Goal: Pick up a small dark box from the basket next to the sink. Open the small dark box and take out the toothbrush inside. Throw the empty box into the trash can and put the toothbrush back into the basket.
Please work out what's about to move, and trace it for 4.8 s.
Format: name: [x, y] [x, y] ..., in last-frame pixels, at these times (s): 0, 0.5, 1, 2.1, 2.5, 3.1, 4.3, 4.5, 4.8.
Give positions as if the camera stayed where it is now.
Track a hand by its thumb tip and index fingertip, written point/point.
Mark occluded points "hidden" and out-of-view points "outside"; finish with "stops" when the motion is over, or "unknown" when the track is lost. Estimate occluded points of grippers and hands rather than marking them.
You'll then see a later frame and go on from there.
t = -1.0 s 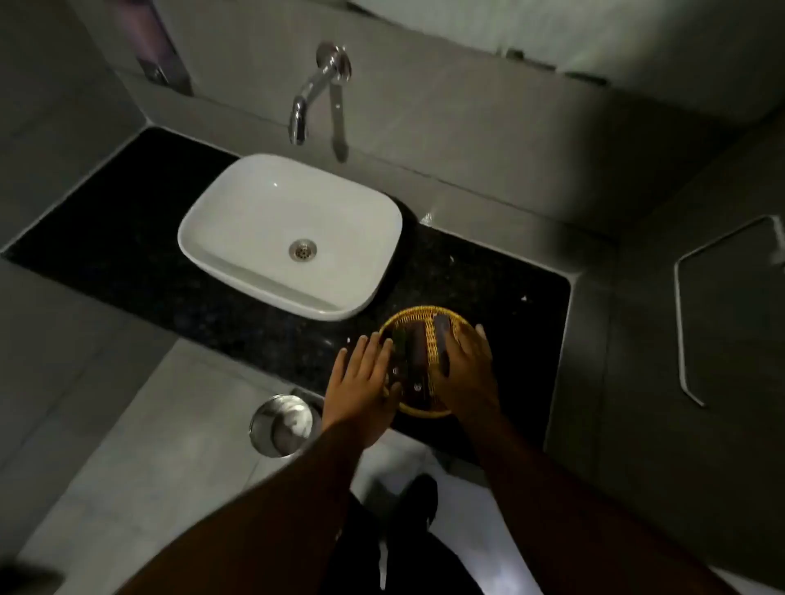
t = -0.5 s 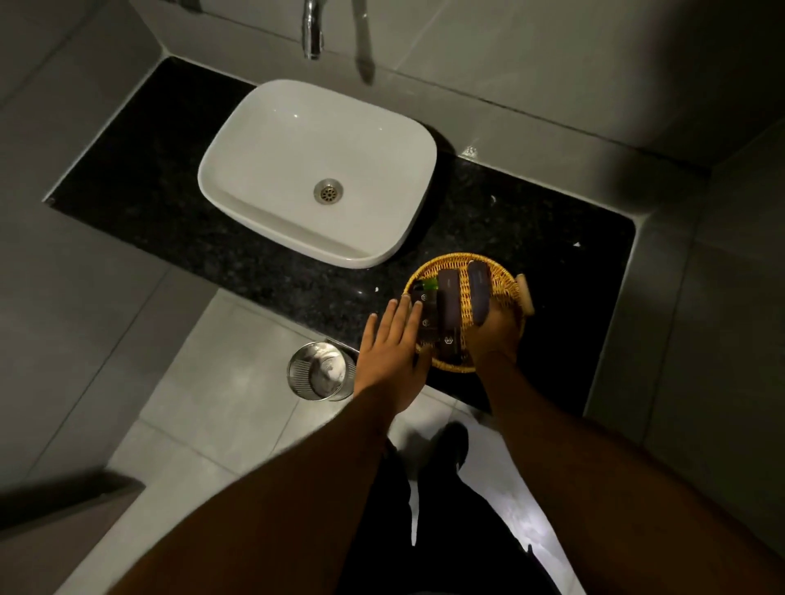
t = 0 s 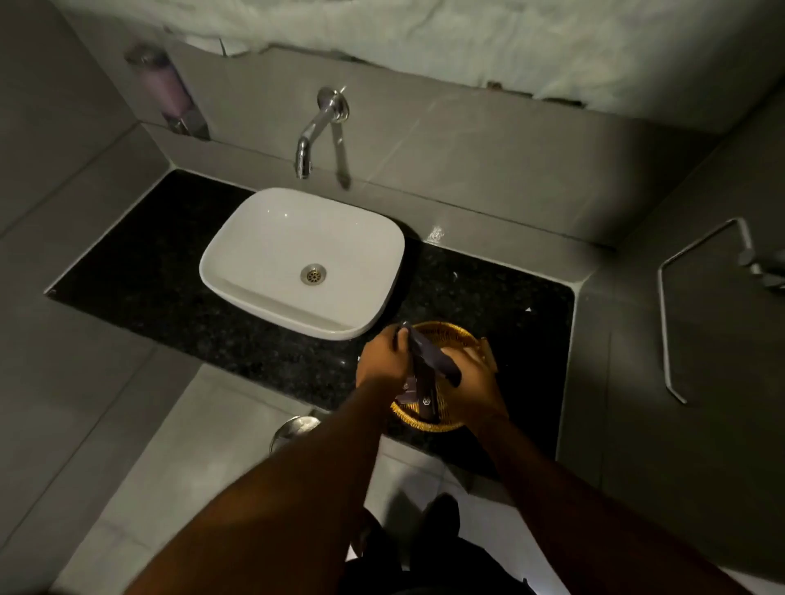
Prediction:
small dark box: [432, 355] [435, 351] [428, 345] [379, 349] [358, 351] [351, 334] [257, 432] [277, 442] hidden
white toothbrush: hidden hidden hidden hidden hidden hidden [410, 403] [415, 410] [392, 410]
small toothpaste tube: hidden hidden hidden hidden hidden hidden [447, 416] [454, 426] [431, 418]
left hand: [403, 329]/[404, 327] [408, 329]/[413, 344] [381, 316]/[399, 336] [407, 370]/[402, 355] [413, 375]/[399, 353] [407, 364]/[402, 344] [269, 438]/[262, 440] [258, 448]/[241, 444] [265, 405]/[270, 396]
right hand: [441, 369]/[440, 364] [462, 373]/[452, 344] [455, 366]/[447, 336] [422, 343]/[415, 351] [417, 362]/[408, 370] [440, 368]/[452, 367] [425, 391]/[428, 395] [430, 395]/[435, 400] [413, 386]/[416, 396]

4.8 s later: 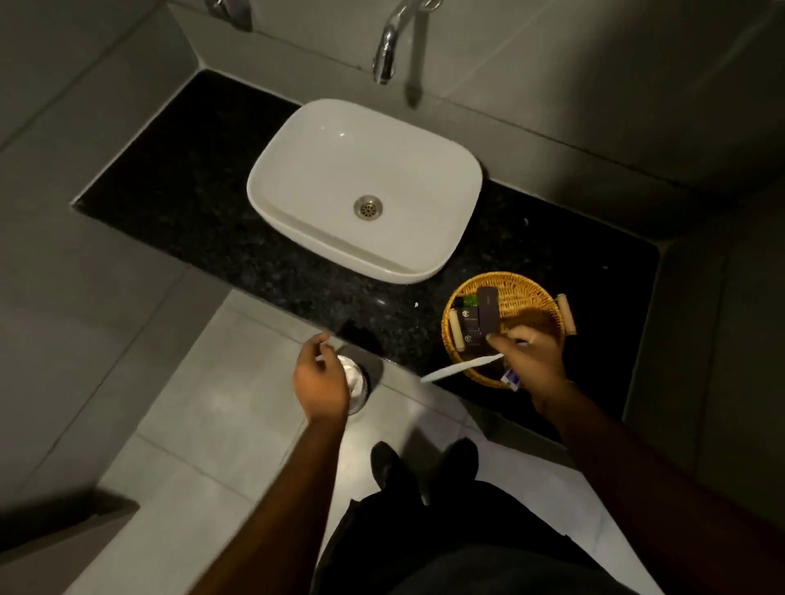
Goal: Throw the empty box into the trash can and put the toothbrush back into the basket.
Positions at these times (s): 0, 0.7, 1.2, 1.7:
white toothbrush: [466, 366] [539, 331] [510, 338] [520, 333]
small toothpaste tube: [512, 378] [554, 346] [548, 342] [543, 339]
left hand: [327, 348]/[330, 339] [529, 340]/[515, 350] [507, 333]/[501, 338] [517, 331]/[507, 324]
right hand: [491, 342]/[496, 353] [526, 305]/[547, 317] [533, 345]/[537, 315] [530, 344]/[538, 333]

